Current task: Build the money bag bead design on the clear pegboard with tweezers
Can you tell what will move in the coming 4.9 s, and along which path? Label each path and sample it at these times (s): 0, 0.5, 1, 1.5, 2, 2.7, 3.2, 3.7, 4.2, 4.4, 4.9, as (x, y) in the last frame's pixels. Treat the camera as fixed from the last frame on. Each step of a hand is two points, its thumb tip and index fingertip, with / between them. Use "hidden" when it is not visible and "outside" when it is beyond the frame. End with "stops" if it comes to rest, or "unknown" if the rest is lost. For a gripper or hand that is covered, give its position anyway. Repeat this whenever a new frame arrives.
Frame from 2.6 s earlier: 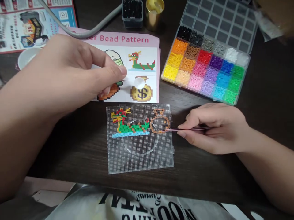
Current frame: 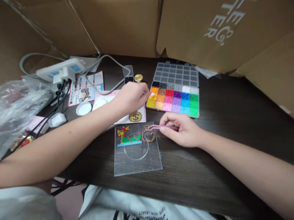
small white plastic spoon: (152, 95) (152, 94) (148, 95) (146, 92) (125, 103) (122, 106) (126, 112) (134, 115) (140, 119) stops
pink tweezers: (161, 127) (162, 125) (162, 125) (163, 123) (148, 95) (143, 101) (135, 104) (150, 116) (152, 119) (154, 122) (158, 122)
scoop of yellow beads: hidden hidden hidden (149, 93) (128, 103) (124, 106) (129, 114) (136, 117) (142, 121) stops
left hand: (150, 94)/(147, 97) (149, 95)/(146, 98) (148, 91)/(144, 98) (143, 89)/(134, 94) (121, 98)/(111, 106) (117, 101)/(110, 110) (123, 108)/(116, 116) (129, 110)/(126, 117) (137, 113)/(130, 120) (138, 113)/(130, 121) (138, 113)/(132, 121)
right hand: (160, 132)/(163, 131) (161, 131)/(163, 129) (161, 127)/(163, 128) (163, 124)/(165, 126) (146, 101)/(147, 101) (146, 103)/(150, 104) (131, 110)/(134, 114) (151, 118)/(155, 125) (153, 120)/(150, 121) (153, 123)/(151, 124) (155, 124)/(153, 124)

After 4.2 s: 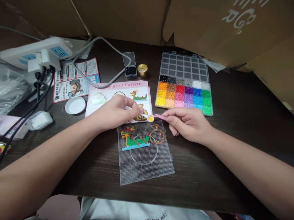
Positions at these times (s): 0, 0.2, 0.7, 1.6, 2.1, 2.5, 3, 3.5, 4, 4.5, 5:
pink tweezers: (163, 117) (165, 120) (169, 120) (168, 121) (168, 121) (170, 120) (176, 133) stops
right hand: (166, 119)/(159, 120) (165, 122)/(161, 123) (166, 122)/(162, 122) (164, 122)/(160, 123) (164, 123)/(159, 122) (166, 123)/(162, 122) (174, 136)/(167, 136) stops

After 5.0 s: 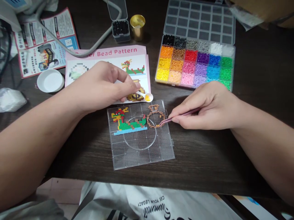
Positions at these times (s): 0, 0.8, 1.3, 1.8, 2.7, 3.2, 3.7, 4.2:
small white plastic spoon: (145, 96) (145, 97) (144, 97) (160, 62) (163, 57) (164, 52) stops
pink tweezers: (178, 116) (179, 112) (170, 96) (206, 66) (204, 57) (202, 64) (197, 64) (186, 67)
scoop of yellow beads: (147, 98) (147, 99) (147, 99) (165, 63) hidden hidden hidden hidden
left hand: (141, 88)/(128, 97) (141, 89)/(127, 99) (140, 84)/(129, 98) (157, 52)/(148, 70) (156, 56)/(149, 65) (160, 50)/(152, 61) (160, 55)/(153, 66) (162, 46)/(153, 62)
right hand: (176, 120)/(166, 117) (176, 116)/(167, 116) (167, 97)/(159, 98) (206, 66)/(197, 64) (209, 61)/(201, 65) (204, 64)/(195, 68) (198, 68)/(192, 69) (184, 67)/(183, 84)

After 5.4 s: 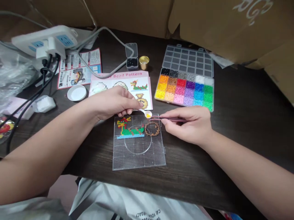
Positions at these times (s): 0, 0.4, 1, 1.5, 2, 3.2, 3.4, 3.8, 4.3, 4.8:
small white plastic spoon: (146, 112) (144, 113) (145, 113) (145, 114) (145, 114) (145, 114) (145, 115) (145, 115) (145, 117) (146, 119)
pink tweezers: (168, 119) (165, 116) (164, 117) (168, 126) (167, 128) (168, 128) (168, 128) (168, 127) (168, 125) (166, 116)
scoop of yellow beads: (148, 116) (146, 116) (147, 116) (147, 117) (148, 116) (147, 117) (147, 117) (147, 118) (147, 120) (148, 122)
left hand: (144, 107)/(132, 111) (144, 107)/(134, 112) (144, 106)/(135, 113) (143, 108)/(133, 113) (143, 110)/(133, 111) (143, 110)/(134, 112) (143, 111)/(134, 112) (144, 111)/(133, 113) (144, 112)/(134, 115) (144, 112)/(135, 117)
right hand: (163, 121)/(160, 120) (162, 117)/(158, 117) (160, 118)/(157, 119) (167, 128)/(161, 129) (166, 131)/(160, 133) (168, 131)/(161, 131) (168, 131)/(161, 131) (168, 131)/(160, 131) (167, 126)/(162, 128) (164, 117)/(158, 116)

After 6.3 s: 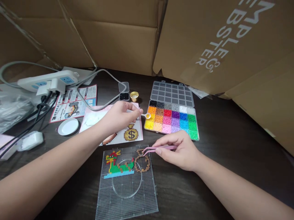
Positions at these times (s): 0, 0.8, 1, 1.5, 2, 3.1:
small white plastic spoon: (146, 116) (147, 116) (143, 118) (139, 126) (153, 115) (156, 114)
pink tweezers: (158, 149) (159, 149) (160, 146) (158, 145) (163, 142) (165, 138)
left hand: (144, 111)/(138, 117) (143, 116)/(140, 118) (140, 116)/(136, 120) (134, 121)/(126, 131) (150, 110)/(144, 116) (155, 113)/(149, 116)
right hand: (156, 152)/(151, 152) (155, 152)/(152, 152) (156, 147)/(153, 148) (156, 147)/(156, 150) (160, 144)/(159, 146) (161, 140)/(161, 144)

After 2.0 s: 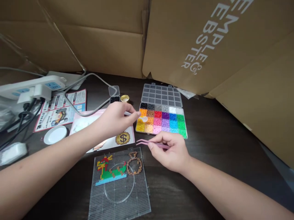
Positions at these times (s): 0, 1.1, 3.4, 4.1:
small white plastic spoon: (142, 119) (146, 117) (120, 124) (128, 130)
pink tweezers: (152, 144) (154, 140) (158, 134) (154, 134)
left hand: (139, 113)/(134, 119) (144, 116)/(138, 119) (117, 123)/(108, 130) (126, 128)/(119, 136)
right hand: (149, 146)/(149, 148) (151, 142)/(151, 146) (154, 133)/(156, 137) (152, 133)/(154, 137)

